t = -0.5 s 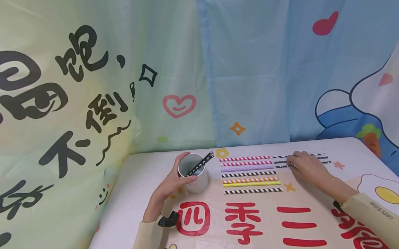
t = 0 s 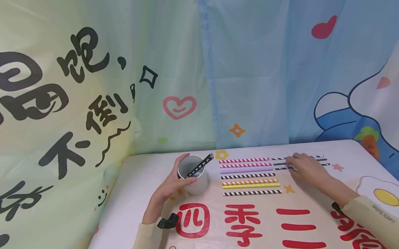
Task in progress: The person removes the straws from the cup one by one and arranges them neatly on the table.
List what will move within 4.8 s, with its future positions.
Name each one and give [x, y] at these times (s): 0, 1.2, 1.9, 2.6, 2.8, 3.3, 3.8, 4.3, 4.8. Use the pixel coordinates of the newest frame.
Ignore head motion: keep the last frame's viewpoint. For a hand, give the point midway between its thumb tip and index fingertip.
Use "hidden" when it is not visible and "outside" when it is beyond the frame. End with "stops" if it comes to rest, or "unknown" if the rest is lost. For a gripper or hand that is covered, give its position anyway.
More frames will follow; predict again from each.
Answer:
black straw with white motifs: [199, 167] [199, 167] [199, 167] [199, 167] [200, 166] [200, 166] [201, 166] [206, 162] [215, 160]
right hand: [289, 167] [260, 168] [231, 170] [213, 165] [211, 164] [209, 163] [211, 161] [216, 158] [225, 155]

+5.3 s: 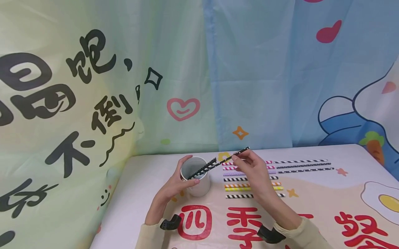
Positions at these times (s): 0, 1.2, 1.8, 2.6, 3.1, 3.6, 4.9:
black straw with white motifs: [224, 161] [260, 165] [288, 177] [311, 176] stops
right hand: [237, 155] [260, 163] [280, 176] [296, 177] [295, 177] [296, 176] [255, 173]

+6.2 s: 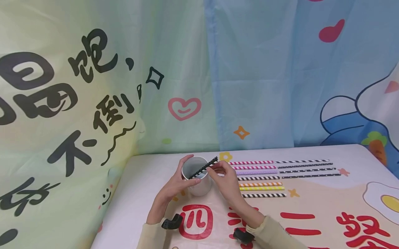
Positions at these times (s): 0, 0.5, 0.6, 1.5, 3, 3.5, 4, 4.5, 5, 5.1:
black and white striped straw: [204, 170] [204, 170] [205, 170] [208, 167] [246, 160] [264, 163] [273, 165] [285, 170] [303, 176] [305, 178]
right hand: [213, 166] [212, 166] [212, 166] [219, 162] [259, 156] [268, 156] [275, 158] [285, 166] [298, 177] [299, 179]

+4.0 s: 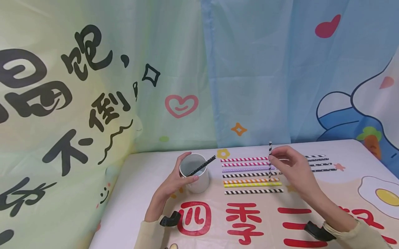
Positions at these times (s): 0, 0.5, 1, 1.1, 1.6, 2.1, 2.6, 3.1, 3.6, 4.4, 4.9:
black and white striped straw: [270, 162] [282, 166] [300, 171] [302, 174] [311, 178] stops
right hand: [272, 155] [282, 163] [295, 173] [295, 175] [297, 179] [295, 179] [296, 179] [296, 178] [289, 177] [270, 180] [253, 182]

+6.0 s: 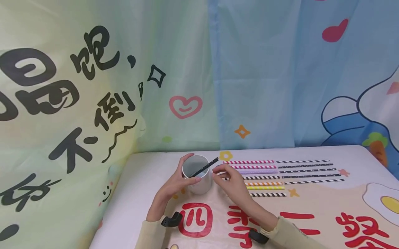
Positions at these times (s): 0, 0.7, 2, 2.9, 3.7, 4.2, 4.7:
plain black straw: [204, 168] [204, 168] [212, 166] [226, 163] [247, 166] [263, 170] [279, 175]
right hand: [217, 172] [213, 164] [225, 161] [241, 159] [260, 160] [267, 163] [276, 173]

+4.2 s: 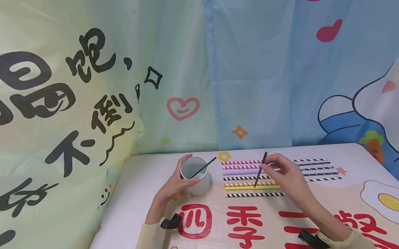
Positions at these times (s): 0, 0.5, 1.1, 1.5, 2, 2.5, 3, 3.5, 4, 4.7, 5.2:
plain black straw: [261, 169] [277, 174] [306, 182] [313, 184] stops
right hand: [265, 162] [274, 172] [293, 184] [299, 185] [298, 185] [298, 185] [298, 185] [298, 185] [291, 184] [271, 184] [248, 183]

